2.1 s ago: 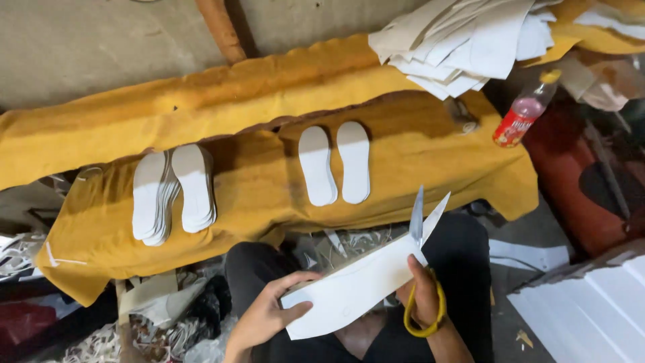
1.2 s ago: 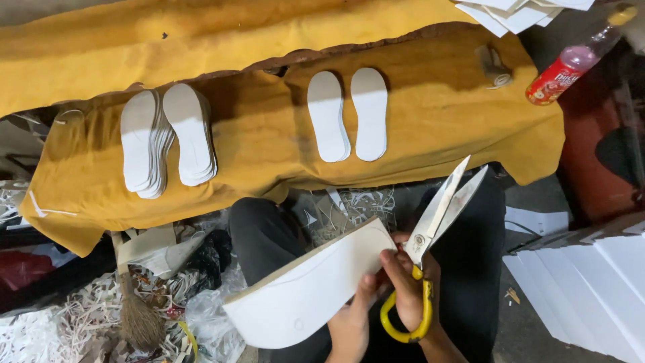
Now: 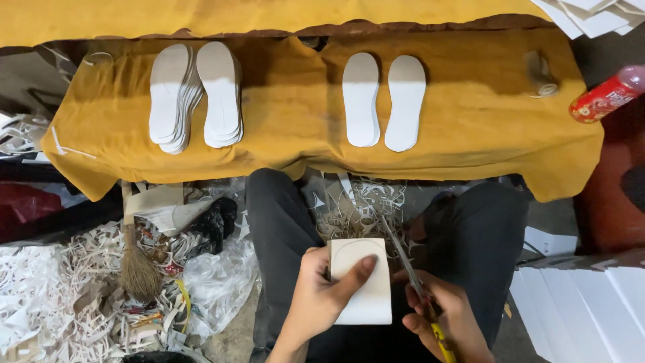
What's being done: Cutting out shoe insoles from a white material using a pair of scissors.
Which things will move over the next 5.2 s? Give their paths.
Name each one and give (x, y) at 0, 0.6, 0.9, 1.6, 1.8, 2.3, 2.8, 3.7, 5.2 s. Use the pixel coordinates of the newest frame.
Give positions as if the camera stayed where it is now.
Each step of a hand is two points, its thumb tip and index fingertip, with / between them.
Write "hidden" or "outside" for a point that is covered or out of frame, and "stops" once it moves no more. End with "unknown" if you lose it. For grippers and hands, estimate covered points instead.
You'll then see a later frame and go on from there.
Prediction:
yellow and red handled scissors: (417, 288) (411, 300) (410, 299) (414, 300) (415, 298) (419, 299) (423, 304) (426, 306) (406, 287)
white sheet with traced insole outline: (361, 282) (366, 283) (366, 282) (373, 284) (373, 287) (370, 288) (366, 297) (363, 302) (329, 275)
left hand: (374, 258)/(358, 282) (373, 254)/(371, 264) (374, 253)/(370, 265) (385, 256)/(378, 272) (385, 257)/(372, 278) (387, 262)/(372, 285) (392, 272)/(378, 291) (391, 279)/(346, 279) (380, 255)/(393, 289)
right hand: (403, 312)/(395, 280) (397, 321)/(388, 290) (392, 317)/(389, 296) (394, 317)/(398, 294) (397, 325)/(398, 284) (396, 325)/(401, 296) (399, 334)/(406, 297) (402, 333)/(411, 293) (386, 312)/(389, 279)

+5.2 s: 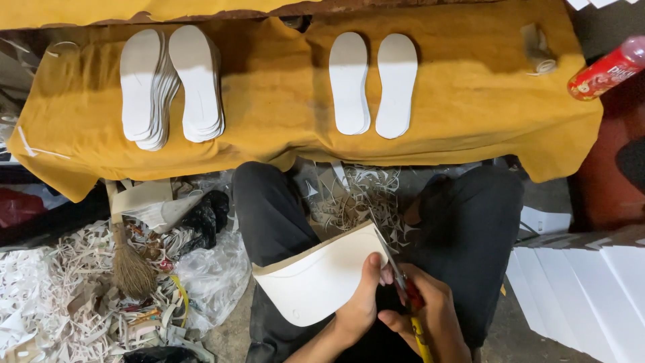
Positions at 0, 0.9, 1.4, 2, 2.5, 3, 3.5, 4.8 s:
yellow and red handled scissors: (402, 284) (407, 285) (409, 290) (416, 291) (421, 293) (423, 294) (427, 294) (418, 292)
white sheet with traced insole outline: (321, 276) (318, 271) (324, 266) (319, 257) (312, 243) (320, 237) (326, 226) (335, 214)
left hand: (374, 253)/(389, 287) (378, 254)/(387, 281) (369, 249)/(385, 273) (376, 256)/(383, 277) (379, 259)/(380, 260) (387, 260)/(383, 273) (383, 264)/(379, 229) (371, 248)/(369, 228)
right hand: (382, 312)/(384, 274) (385, 315)/(391, 278) (383, 318)/(393, 287) (392, 319)/(406, 282) (395, 322)/(407, 285) (397, 328)/(407, 284) (407, 328)/(417, 288) (396, 326)/(410, 287)

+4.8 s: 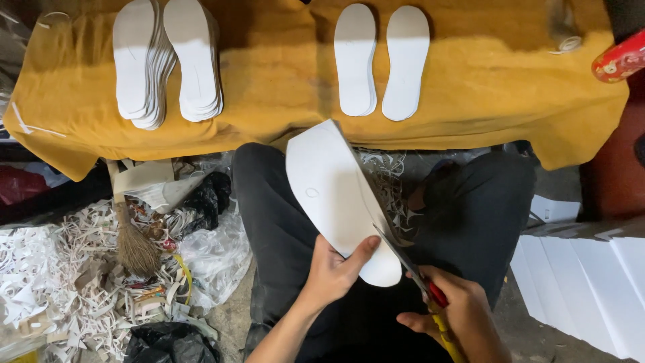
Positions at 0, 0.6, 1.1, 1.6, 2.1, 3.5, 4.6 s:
yellow and red handled scissors: (421, 282) (419, 282) (415, 286) (400, 283) (402, 286) (398, 292) (403, 284)
white sheet with traced insole outline: (338, 202) (349, 205) (353, 205) (351, 206) (343, 200) (329, 196) (347, 208)
left hand: (375, 238)/(374, 217) (386, 249)/(387, 228) (364, 234)/(365, 250) (361, 228)/(361, 253) (362, 232)/(349, 266) (350, 225)/(342, 259) (376, 241)/(357, 278)
right hand: (398, 316)/(414, 277) (394, 316)/(407, 271) (390, 319)/(407, 292) (383, 327)/(387, 298) (380, 323)/(386, 289) (376, 323)/(395, 313) (378, 321)/(382, 292)

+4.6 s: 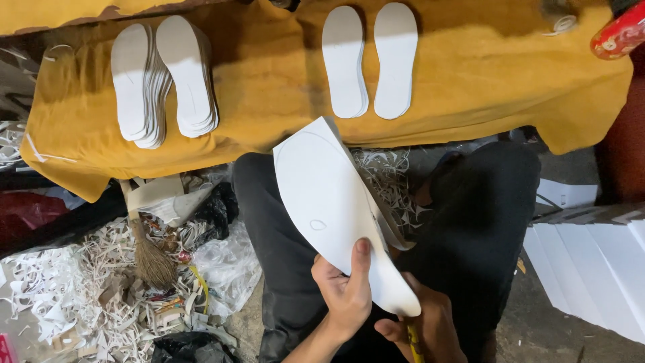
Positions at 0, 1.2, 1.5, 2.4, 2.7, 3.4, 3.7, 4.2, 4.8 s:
yellow and red handled scissors: (401, 282) (393, 279) (391, 279) (409, 273) (408, 271) (410, 278) (411, 277) (410, 278) (407, 272)
white sheet with traced insole outline: (335, 212) (338, 214) (339, 221) (353, 235) (353, 236) (357, 236) (360, 239) (360, 251) (355, 255)
left hand: (364, 242)/(349, 281) (349, 219)/(353, 227) (347, 216)/(350, 225) (373, 241)/(351, 281) (369, 240)/(349, 281) (375, 244)/(352, 283) (378, 253)/(353, 290) (365, 231)/(364, 236) (361, 238)/(348, 264)
right hand: (376, 322)/(382, 291) (383, 323)/(376, 284) (384, 304)/(379, 288) (394, 290)/(384, 282) (395, 290)/(384, 283) (405, 290)/(396, 296) (408, 274)/(408, 299) (408, 287)/(397, 289) (408, 286)/(400, 291)

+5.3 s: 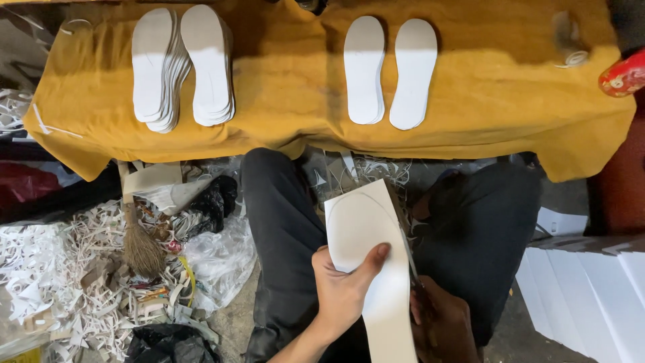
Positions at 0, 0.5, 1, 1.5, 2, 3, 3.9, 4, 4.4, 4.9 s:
yellow and red handled scissors: (415, 280) (420, 288) (419, 287) (419, 285) (413, 284) (421, 287) (420, 292) (420, 292) (422, 293) (427, 294)
white sheet with traced insole outline: (375, 267) (371, 269) (376, 279) (379, 282) (373, 274) (381, 283) (376, 287) (376, 288) (381, 295) (381, 300)
left hand: (386, 248)/(376, 272) (379, 246)/(360, 274) (381, 250)/(361, 281) (386, 254)/(359, 284) (376, 246)/(362, 277) (387, 255)/(360, 285) (382, 251)/(344, 277) (383, 251)/(346, 279) (391, 255)/(366, 281) (395, 260)/(365, 287)
right hand: (413, 304)/(413, 313) (404, 317)/(410, 299) (415, 313)/(404, 294) (417, 311)/(411, 309) (405, 304)/(405, 308) (404, 321)/(410, 292) (397, 323)/(405, 293) (397, 321)/(407, 296) (401, 326)/(408, 285) (406, 332)/(414, 276)

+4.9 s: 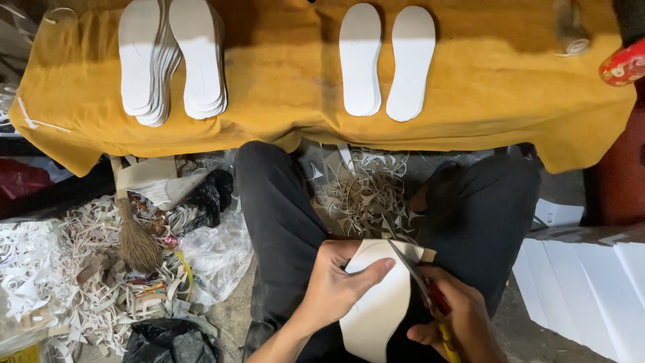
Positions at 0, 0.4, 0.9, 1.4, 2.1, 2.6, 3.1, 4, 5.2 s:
yellow and red handled scissors: (425, 289) (423, 289) (420, 291) (428, 293) (437, 292) (421, 269) (409, 277) (418, 282) (430, 290)
white sheet with traced insole outline: (379, 297) (380, 300) (374, 285) (370, 296) (354, 292) (345, 260) (320, 263) (323, 258) (323, 240)
left hand: (393, 256)/(363, 284) (393, 259)/(370, 285) (379, 247)/(351, 273) (388, 257)/(355, 280) (385, 269)/(356, 279) (370, 279)/(383, 267) (378, 243)/(391, 269) (384, 257)/(388, 280) (384, 257)/(392, 272)
right hand: (405, 328)/(413, 271) (402, 326)/(410, 276) (402, 324)/(409, 298) (404, 328)/(416, 287) (412, 329)/(427, 278) (394, 301)/(409, 268) (386, 323)/(396, 276) (392, 316)/(406, 280) (399, 324)/(418, 272)

